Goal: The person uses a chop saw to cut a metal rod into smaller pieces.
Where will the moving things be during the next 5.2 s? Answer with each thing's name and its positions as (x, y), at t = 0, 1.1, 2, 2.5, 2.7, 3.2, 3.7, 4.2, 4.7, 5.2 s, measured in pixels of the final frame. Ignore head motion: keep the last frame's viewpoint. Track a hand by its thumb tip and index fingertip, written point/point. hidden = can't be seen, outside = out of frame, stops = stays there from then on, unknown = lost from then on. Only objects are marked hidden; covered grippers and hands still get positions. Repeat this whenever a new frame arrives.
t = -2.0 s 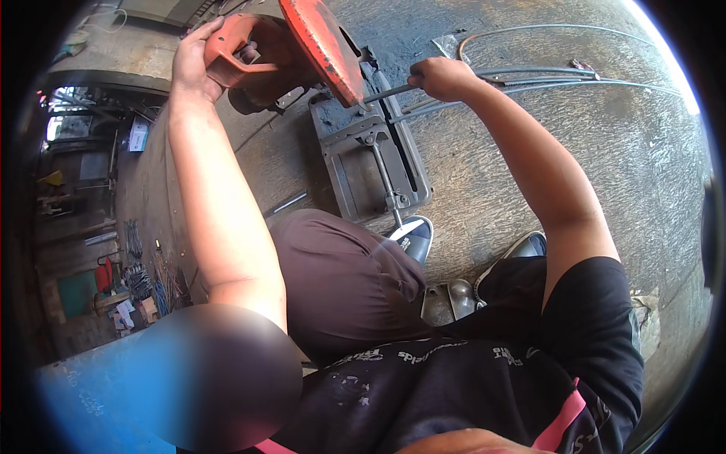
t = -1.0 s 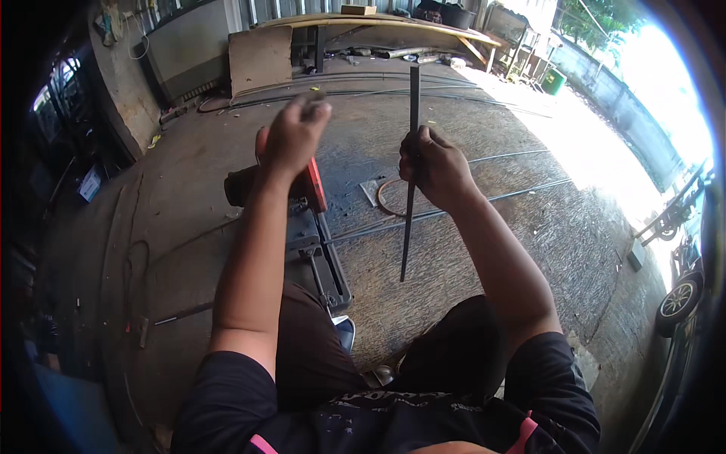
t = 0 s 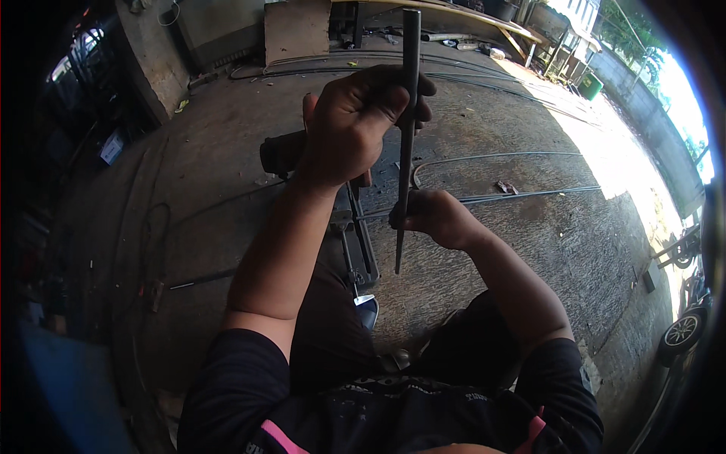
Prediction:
short dark metal rod: (406, 148) (398, 135) (397, 142) (399, 141) (382, 126) (391, 114) (402, 117) (417, 165) (419, 205) (391, 194)
left hand: (407, 88)/(428, 90) (404, 95)/(412, 95) (399, 131)/(398, 135) (400, 144)/(406, 147) (381, 111)/(386, 116) (331, 102)/(325, 95) (340, 100)/(341, 96) (416, 164)/(418, 161) (404, 211)/(405, 206) (393, 197)/(393, 194)
right hand: (404, 225)/(396, 215) (396, 223)/(396, 209) (399, 212)/(410, 202) (403, 210)/(406, 202) (414, 192)/(420, 180) (461, 141)/(447, 136) (461, 149)/(443, 153) (420, 232)/(425, 228) (395, 267)/(400, 256) (402, 255)/(411, 245)

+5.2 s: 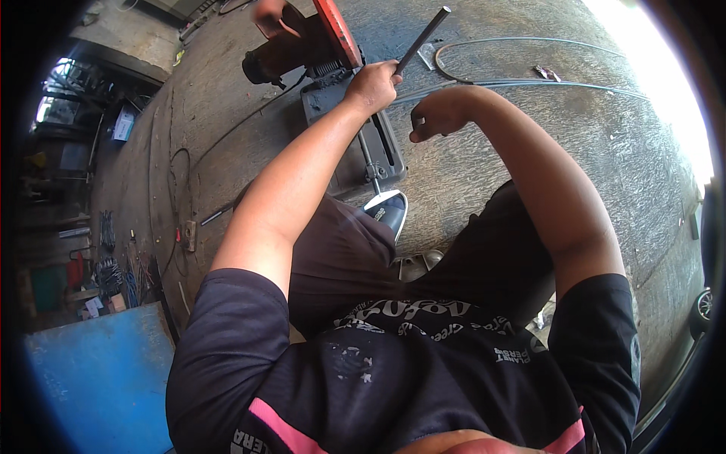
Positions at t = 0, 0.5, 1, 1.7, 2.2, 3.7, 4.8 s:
short dark metal rod: (395, 74) (380, 79) (257, 74) (202, 153) (231, 183) (242, 197) (248, 195)
left hand: (397, 77)/(397, 74) (385, 81)/(382, 78) (242, 46)/(249, 47) (172, 154)/(180, 153) (217, 184)/(219, 194) (227, 204)/(226, 211) (238, 201)/(232, 201)
right hand: (412, 141)/(426, 129) (412, 130)/(420, 120) (324, 117)/(323, 96) (254, 148)/(254, 141) (268, 167)/(268, 167) (274, 177)/(271, 178) (287, 174)/(287, 172)

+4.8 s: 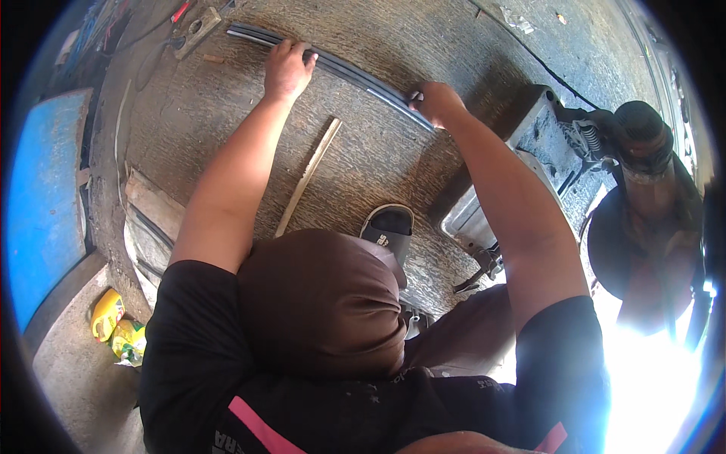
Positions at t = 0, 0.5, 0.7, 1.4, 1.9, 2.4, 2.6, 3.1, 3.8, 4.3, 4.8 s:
left hand: (316, 53)/(307, 44) (319, 57)/(308, 46) (320, 57)/(308, 45) (317, 54)/(306, 42) (317, 54)/(306, 43) (319, 66)/(324, 55) (318, 67)/(326, 55) (316, 67)/(326, 55) (316, 70)/(326, 55) (316, 70)/(326, 58) (325, 62)/(341, 53)
right hand: (413, 105)/(412, 98) (422, 104)/(418, 99) (420, 106)/(423, 100) (426, 101)/(419, 96) (429, 104)/(426, 98) (419, 108)/(420, 101) (422, 107)/(424, 96) (421, 110)/(421, 101) (404, 113)/(405, 103) (392, 109)/(399, 98) (401, 109)/(404, 98)

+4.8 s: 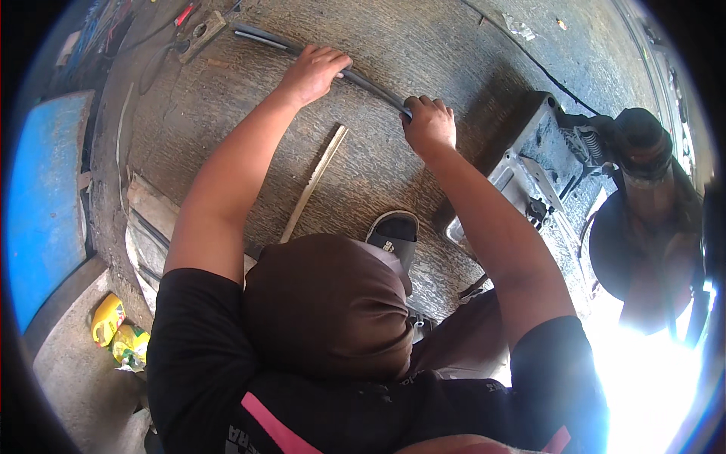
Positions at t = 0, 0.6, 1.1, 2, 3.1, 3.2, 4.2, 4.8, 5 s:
short dark metal rod: (349, 74) (419, 93) (495, 138) (497, 150) (495, 112) (498, 111) (482, 137) (463, 122) (456, 122)
long steel rod: hidden (581, 276) (581, 276) (581, 276) (581, 276) (581, 276) (581, 276) (581, 276) (569, 258)
left hand: (331, 69)/(346, 60) (388, 78)/(408, 76) (478, 127)/(492, 124) (481, 140)/(491, 142) (465, 67)/(460, 67) (472, 65)/(466, 64) (442, 90)/(433, 90) (439, 86)/(428, 87) (433, 90)/(423, 87)
right hand: (406, 117)/(409, 106) (451, 161)/(461, 136) (505, 186)/(527, 168) (502, 200)/(508, 177) (500, 183)/(518, 160) (503, 181)/(523, 158) (508, 201)/(514, 191) (537, 219)/(544, 220) (536, 209)/(540, 206)

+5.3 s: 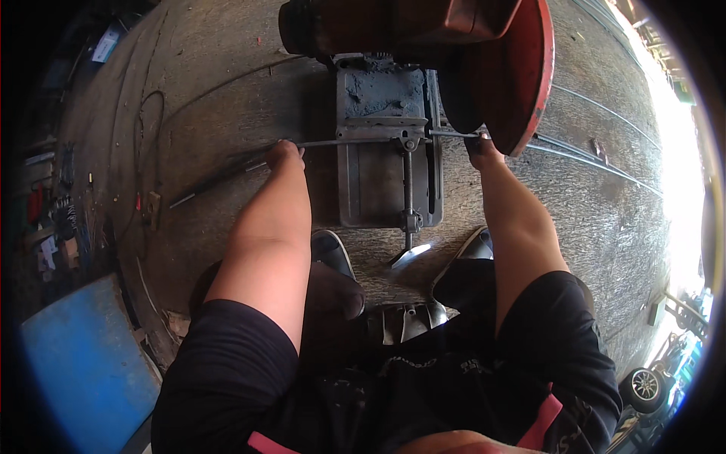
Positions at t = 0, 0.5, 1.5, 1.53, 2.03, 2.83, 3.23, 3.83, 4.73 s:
short dark metal rod: (318, 143) (321, 144) (321, 146) (322, 146) (322, 148) (328, 146) (333, 144) (334, 137) (334, 136)
long steel rod: (544, 150) (547, 147) (516, 139) (517, 140) (507, 137) (491, 136) (479, 134) (479, 134) (492, 138)
left hand: (282, 140)/(283, 147) (285, 142)/(285, 141) (285, 144)/(290, 146) (285, 143)/(290, 146) (280, 149)/(284, 154) (293, 146)/(298, 145) (312, 137)/(317, 139) (307, 132)/(310, 133) (282, 136)/(289, 132)
right hand: (473, 137)/(472, 132) (487, 126)/(482, 128) (482, 125)/(478, 129) (479, 124)/(475, 128) (494, 129)/(488, 136) (468, 143)/(473, 137) (462, 151)/(465, 143) (452, 144)/(459, 140) (467, 130)/(466, 132)

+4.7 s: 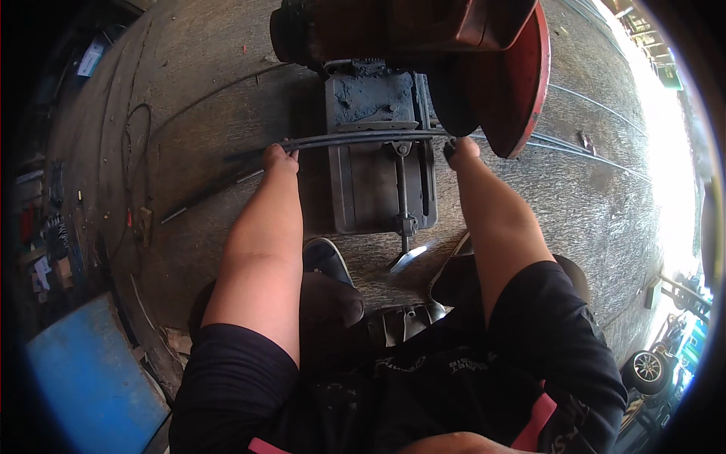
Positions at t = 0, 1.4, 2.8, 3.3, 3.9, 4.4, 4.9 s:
short dark metal rod: (323, 143) (320, 143) (326, 138) (316, 140) (317, 140) (316, 140) (294, 146)
red chop saw: (442, 34) (442, 34) (429, 48) (424, 61) (422, 84) (420, 92) (414, 129)
long steel rod: (482, 137) (474, 136) (511, 137) (545, 141) (531, 139) (528, 138) (512, 138)
right hand: (456, 130)/(454, 132) (445, 130)/(445, 136) (489, 20)/outside (496, 46)/(524, 6) (497, 94)/(530, 51) (494, 97)/(526, 52) (465, 181)/(499, 158)

